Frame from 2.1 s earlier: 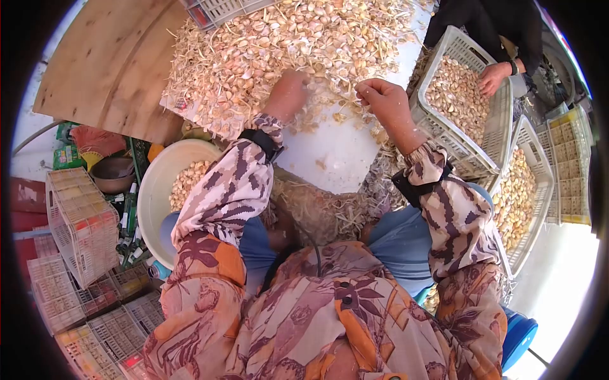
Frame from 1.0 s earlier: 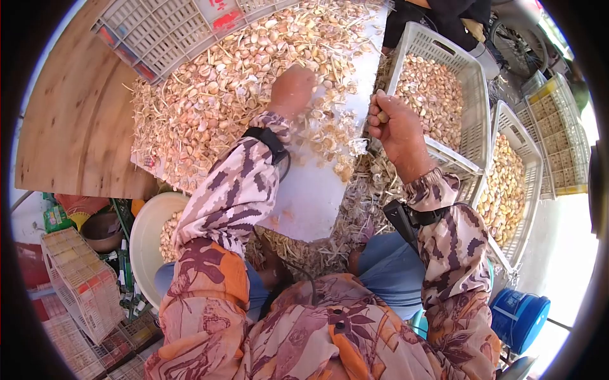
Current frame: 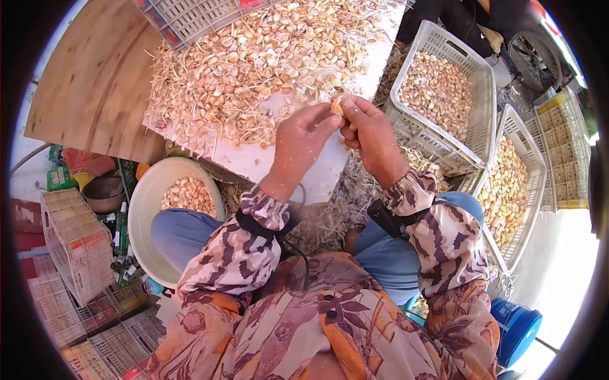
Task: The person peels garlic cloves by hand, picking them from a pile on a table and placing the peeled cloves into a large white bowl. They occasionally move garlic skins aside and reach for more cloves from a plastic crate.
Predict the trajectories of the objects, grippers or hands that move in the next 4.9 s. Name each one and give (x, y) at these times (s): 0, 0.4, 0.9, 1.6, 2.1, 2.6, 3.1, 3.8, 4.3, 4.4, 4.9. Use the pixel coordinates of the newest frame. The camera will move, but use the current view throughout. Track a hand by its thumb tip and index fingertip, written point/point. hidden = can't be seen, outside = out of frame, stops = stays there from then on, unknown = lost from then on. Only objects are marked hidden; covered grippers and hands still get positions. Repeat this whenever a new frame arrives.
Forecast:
garlic clove: (336, 107) (305, 137) (240, 178) hidden hidden hidden hidden hidden hidden hidden hidden
garlic clove: hidden (335, 120) (320, 117) (300, 114) hidden hidden hidden hidden hidden hidden hidden
garlic clove: hidden hidden hidden hidden hidden hidden hidden hidden (275, 122) (255, 151) hidden
left hand: (332, 119)/(329, 108) (311, 144)/(305, 131) (244, 189)/(240, 170) (189, 304)/(183, 285) (241, 91)/(242, 84) (219, 106)/(224, 98) (258, 139)/(255, 132) outside (124, 233)/(112, 216) (157, 206)/(144, 186) (215, 156)/(216, 150)
right hand: (347, 104)/(336, 111) (338, 120)/(332, 120) (287, 313)/(230, 331) (306, 114)/(299, 115) (298, 108)/(293, 114) (307, 117)/(304, 120) (318, 113)/(312, 115) (275, 140)/(273, 141) (283, 109)/(282, 118) (262, 133)/(261, 143) (292, 128)/(292, 132)

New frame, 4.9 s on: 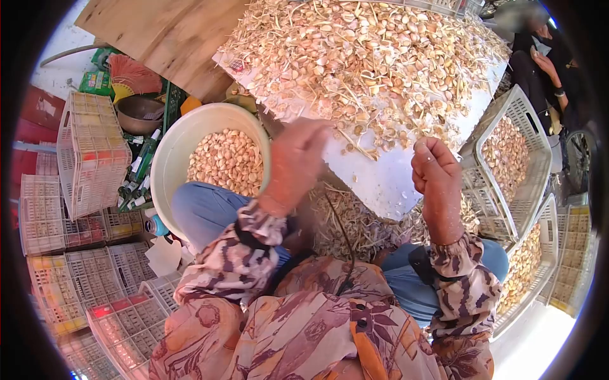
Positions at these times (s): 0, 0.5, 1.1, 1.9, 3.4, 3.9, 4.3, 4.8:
garlic clove: hidden hidden hidden hidden (477, 131) (464, 103) hidden hidden
left hand: (325, 132)/(326, 125) (327, 69)/(323, 62) outside (399, 104)/(400, 98) (451, 95)/(454, 96) (268, 86)/(278, 77) (239, 80)/(240, 76) (313, 64)/(313, 63)
right hand: (419, 146)/(416, 149) (422, 143)/(422, 137) (458, 133)/(457, 132) (450, 142)/(446, 142) (483, 134)/(476, 137) (465, 105)/(453, 99) (270, 131)/(271, 131) (402, 118)/(394, 118)

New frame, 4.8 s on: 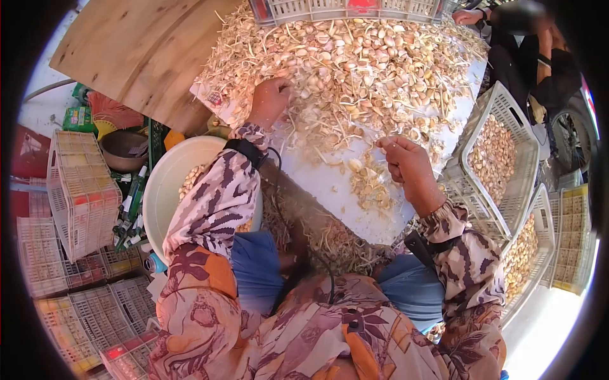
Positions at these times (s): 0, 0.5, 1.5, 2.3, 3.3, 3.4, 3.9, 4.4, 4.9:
garlic clove: hidden (319, 94) (244, 272) hidden hidden hidden hidden hidden hidden
left hand: (291, 93)/(291, 93) (307, 93)/(316, 89) (236, 276)/(244, 274) (315, 82)/(312, 79) unknown
right hand: (385, 146)/(378, 146) (408, 141)/(400, 144) (464, 145)/(449, 143) (450, 144)/(439, 144) (445, 154)/(435, 151) (444, 156)/(433, 155) (430, 138)/(420, 140) (437, 146)/(426, 146) (449, 152)/(436, 151)

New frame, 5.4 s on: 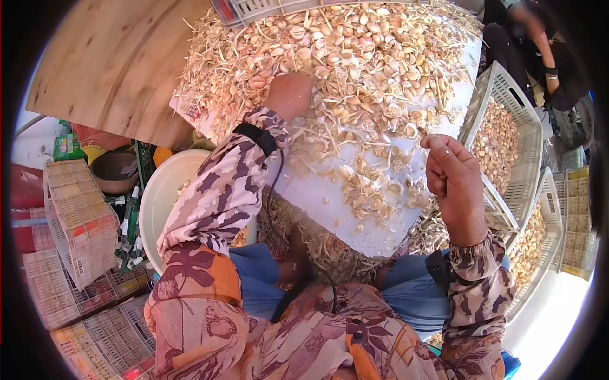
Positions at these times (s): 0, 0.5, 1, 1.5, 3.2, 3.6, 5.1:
left hand: (303, 92)/(301, 90) (328, 58)/(331, 52) (303, 70)/(315, 51) unknown
right hand: (436, 141)/(424, 144) (438, 142)/(426, 146) (442, 140)/(431, 143) (443, 141)/(434, 143) (389, 293)/(390, 283) (452, 245)/(442, 236) unknown

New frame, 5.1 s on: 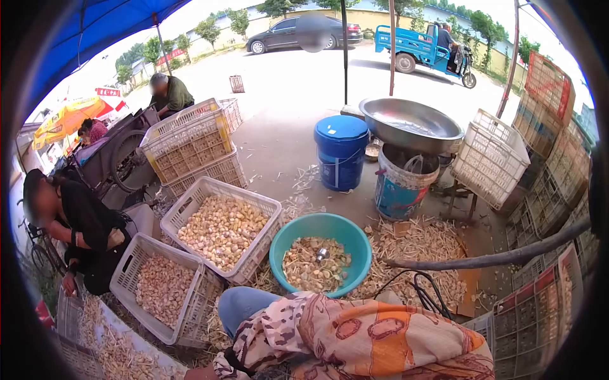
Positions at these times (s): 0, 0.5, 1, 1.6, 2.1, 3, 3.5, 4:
handful of yellowish garlic cloves: hidden hidden hidden (186, 360) (161, 346) (162, 351) (167, 350) outside

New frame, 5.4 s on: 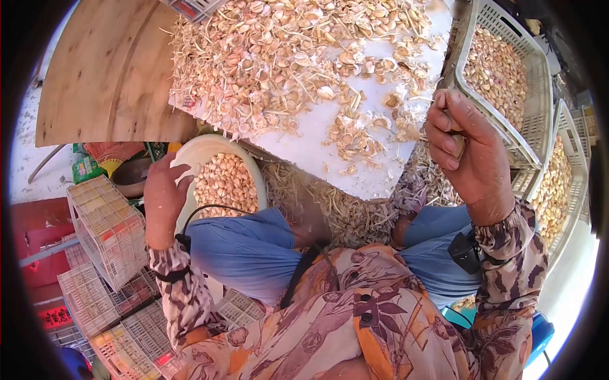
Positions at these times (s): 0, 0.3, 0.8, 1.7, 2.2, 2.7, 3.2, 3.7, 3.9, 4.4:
handful of yellowish garlic cloves: (458, 145) (448, 133) (464, 135) hidden hidden hidden hidden hidden hidden hidden
garlic clove with loose white skin: hidden hidden hidden hidden (349, 55) (375, 349) (251, 181) (224, 133) hidden hidden
small heap of garlic skins: (354, 139) (354, 139) (354, 139) (393, 154) (376, 166) stops
left hand: (180, 170)/(179, 160) (318, 102)/(327, 87) outside (384, 160)/(387, 139) (349, 60)/(348, 51) (375, 341)/(414, 316) outside (217, 135)/(217, 124) (259, 106)/(258, 99) (372, 150)/(370, 133)
right hand: (459, 98)/(443, 107) (441, 91)/(427, 95) (460, 94)/(447, 96) (407, 141)/(398, 125) (415, 110)/(414, 102) (425, 115)/(421, 108) (427, 114)/(421, 106) (403, 103)/(396, 98) (404, 103)/(396, 99) (385, 129)/(373, 133)

